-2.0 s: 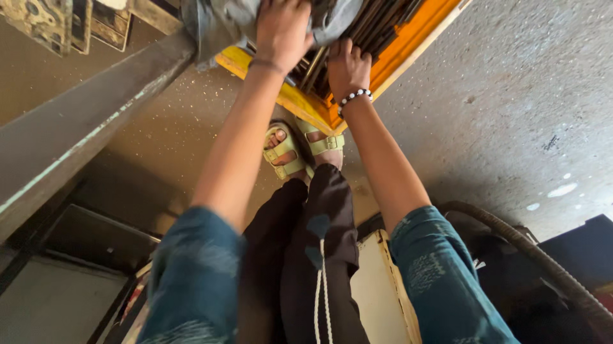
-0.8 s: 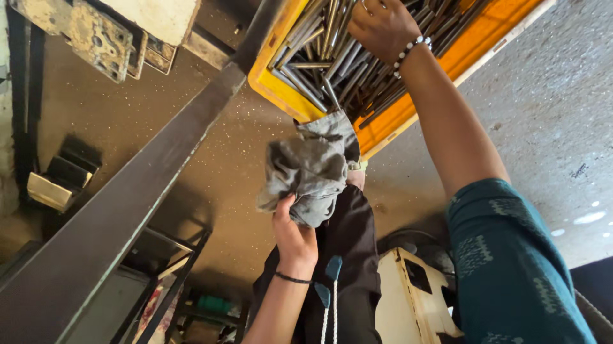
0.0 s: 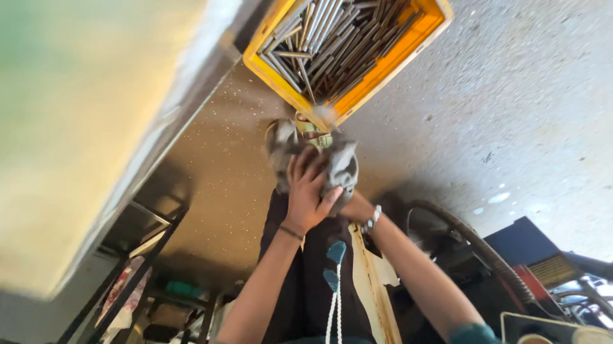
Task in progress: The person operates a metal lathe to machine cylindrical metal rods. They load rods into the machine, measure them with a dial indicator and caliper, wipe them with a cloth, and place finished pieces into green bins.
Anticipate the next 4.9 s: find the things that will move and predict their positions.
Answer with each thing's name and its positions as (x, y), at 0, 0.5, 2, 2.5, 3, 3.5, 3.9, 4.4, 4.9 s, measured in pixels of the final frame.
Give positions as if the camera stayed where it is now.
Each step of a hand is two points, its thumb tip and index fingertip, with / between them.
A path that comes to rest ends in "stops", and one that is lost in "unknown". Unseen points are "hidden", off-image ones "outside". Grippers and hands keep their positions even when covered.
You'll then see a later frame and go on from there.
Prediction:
grey wiping cloth: (314, 158) (262, 176) (287, 292) (273, 244) (280, 180) (311, 153) (293, 170) (325, 235) (275, 206)
bunch of steel rods: hidden (324, 253) (333, 304) (347, 116) (311, 89) (344, 205) (377, 243) (380, 229) (358, 231)
left hand: (330, 192)/(325, 178) (272, 184)/(269, 182) outside/(316, 331) (259, 235)/(271, 223) (248, 169)/(268, 159) (313, 171)/(299, 159) (295, 199)/(305, 188) (355, 252)/(352, 237) (252, 200)/(259, 194)
right hand: (325, 194)/(327, 194) (356, 277)/(352, 285) (311, 291)/(296, 281) (335, 125)/(344, 125) (309, 98)/(315, 98) (330, 206)/(329, 211) (354, 234)/(348, 240) (373, 218)/(363, 213) (341, 221)/(341, 214)

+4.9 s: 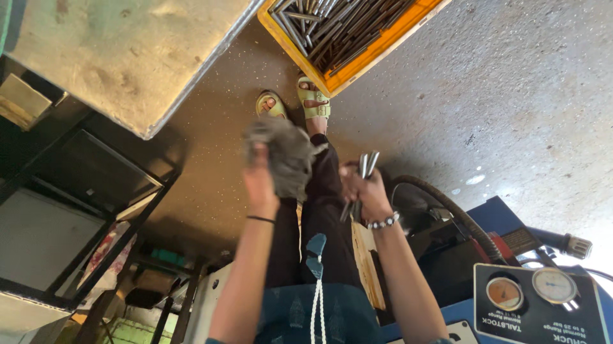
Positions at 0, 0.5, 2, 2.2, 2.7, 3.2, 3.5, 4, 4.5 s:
grey wiping cloth: (284, 155) (287, 131) (355, 170) (298, 208) outside outside outside outside outside
bunch of steel rods: (360, 182) (363, 59) (388, 218) outside outside outside outside outside outside
left hand: (265, 146)/(268, 144) (276, 135)/(271, 140) (327, 159)/(322, 143) (268, 201)/(304, 179) outside/(349, 336) outside outside outside outside
right hand: (345, 172)/(345, 166) (337, 51)/(336, 49) (365, 222)/(367, 224) (422, 319)/(416, 310) outside outside/(372, 334) outside/(492, 316) outside/(386, 320) outside

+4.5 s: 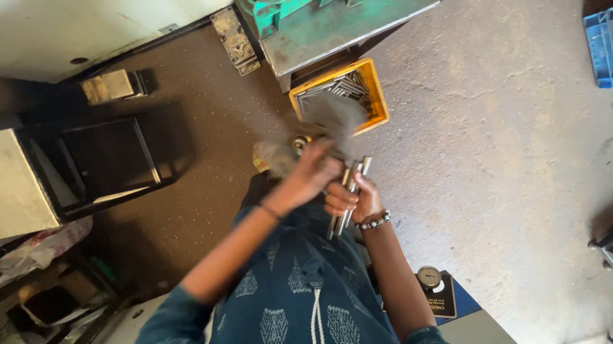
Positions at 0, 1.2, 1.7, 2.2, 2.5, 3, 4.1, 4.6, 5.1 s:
grey wiping cloth: (314, 129) (330, 95) hidden hidden hidden hidden hidden hidden hidden
bunch of steel rods: (349, 196) (383, 172) (115, 242) outside outside outside outside outside outside
left hand: (319, 155)/(321, 144) (323, 118)/(328, 105) (91, 221)/(106, 197) outside outside outside outside outside outside
right hand: (358, 171)/(337, 164) (410, 152)/(403, 134) (75, 257)/(60, 224) outside outside outside outside outside outside

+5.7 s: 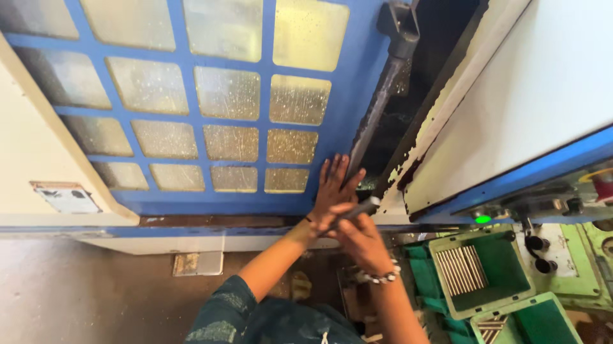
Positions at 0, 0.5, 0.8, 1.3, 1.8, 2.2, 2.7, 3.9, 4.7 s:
steel rod: (352, 214) (316, 194) (320, 193) (313, 203) (311, 208) (308, 202) (304, 198) (287, 191) (283, 207)
blue sliding lathe door with windows: (225, 100) (238, 121) (239, 127) (229, 135) (237, 138) (242, 134) (250, 123) (232, 118) (227, 115)
left hand: (353, 190)/(362, 170) (366, 195)/(382, 181) (372, 194)/(384, 181) (363, 204)/(361, 183) (364, 207)/(359, 185) (367, 208)/(361, 190) (321, 203)/(305, 196) (359, 203)/(350, 187) (325, 205)/(321, 189)
right hand: (341, 224)/(331, 211) (310, 199)/(305, 189) (312, 196)/(307, 189) (307, 208)/(302, 200) (306, 214)/(299, 206) (305, 203)/(300, 199) (322, 181)/(308, 186) (281, 185)/(278, 189) (298, 193)/(273, 199)

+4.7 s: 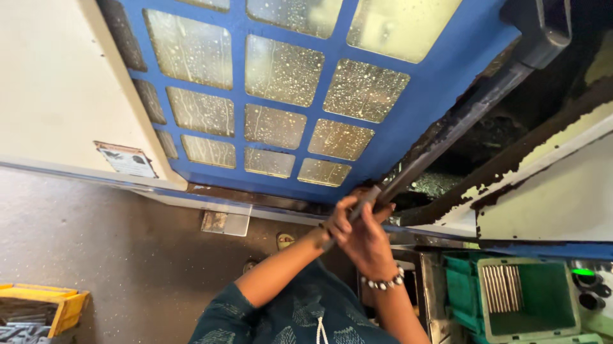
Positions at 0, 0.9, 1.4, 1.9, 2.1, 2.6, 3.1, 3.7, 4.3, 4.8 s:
steel rod: (352, 216) (311, 127) (305, 116) (295, 103) (295, 103) (287, 100) (280, 98) (271, 90) stops
steel rod: hidden (271, 94) (298, 108) (292, 114) (292, 113) (283, 125) (283, 128) (263, 121) hidden hidden
blue sliding lathe door with windows: (283, 86) (170, 81) (163, 72) (158, 62) (156, 59) (165, 80) (158, 75) (152, 74) (164, 79) (195, 137)
left hand: (385, 211)/(382, 192) (230, 154)/(228, 167) (201, 153)/(199, 162) (201, 155)/(199, 164) (201, 156)/(198, 161) (196, 158)/(194, 171) (196, 158)/(195, 172) (197, 164)/(198, 176) (194, 156)/(192, 167) (181, 143)/(176, 142)
right hand: (371, 204)/(342, 204) (308, 108)/(298, 112) (324, 105)/(308, 100) (301, 93)/(292, 99) (298, 93)/(293, 99) (285, 90)/(273, 97) (278, 101)/(294, 98) (250, 104)/(297, 80) (289, 134)/(311, 122) (474, 277)/(466, 264)

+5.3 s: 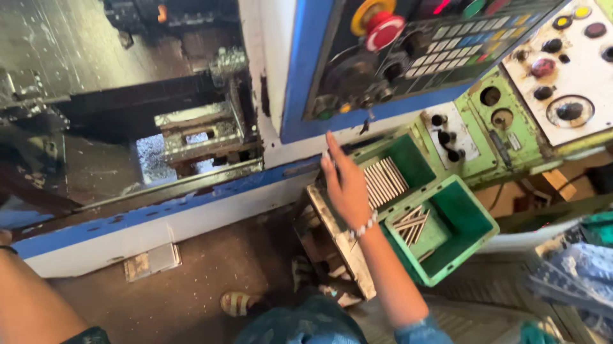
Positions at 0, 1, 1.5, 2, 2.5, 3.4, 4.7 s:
steel rod: hidden (357, 273) (382, 276) (381, 283) (379, 277) (377, 275) (365, 265)
blue sliding lathe door with windows: (50, 172) (220, 168) (259, 161) (259, 161) (259, 161) (259, 161) hidden
right hand: (322, 157)/(328, 132) (360, 280)/(358, 273) (381, 280)/(384, 286) (379, 271)/(371, 274) (379, 268)/(366, 271) (384, 256)/(372, 261) (378, 262)/(381, 279)

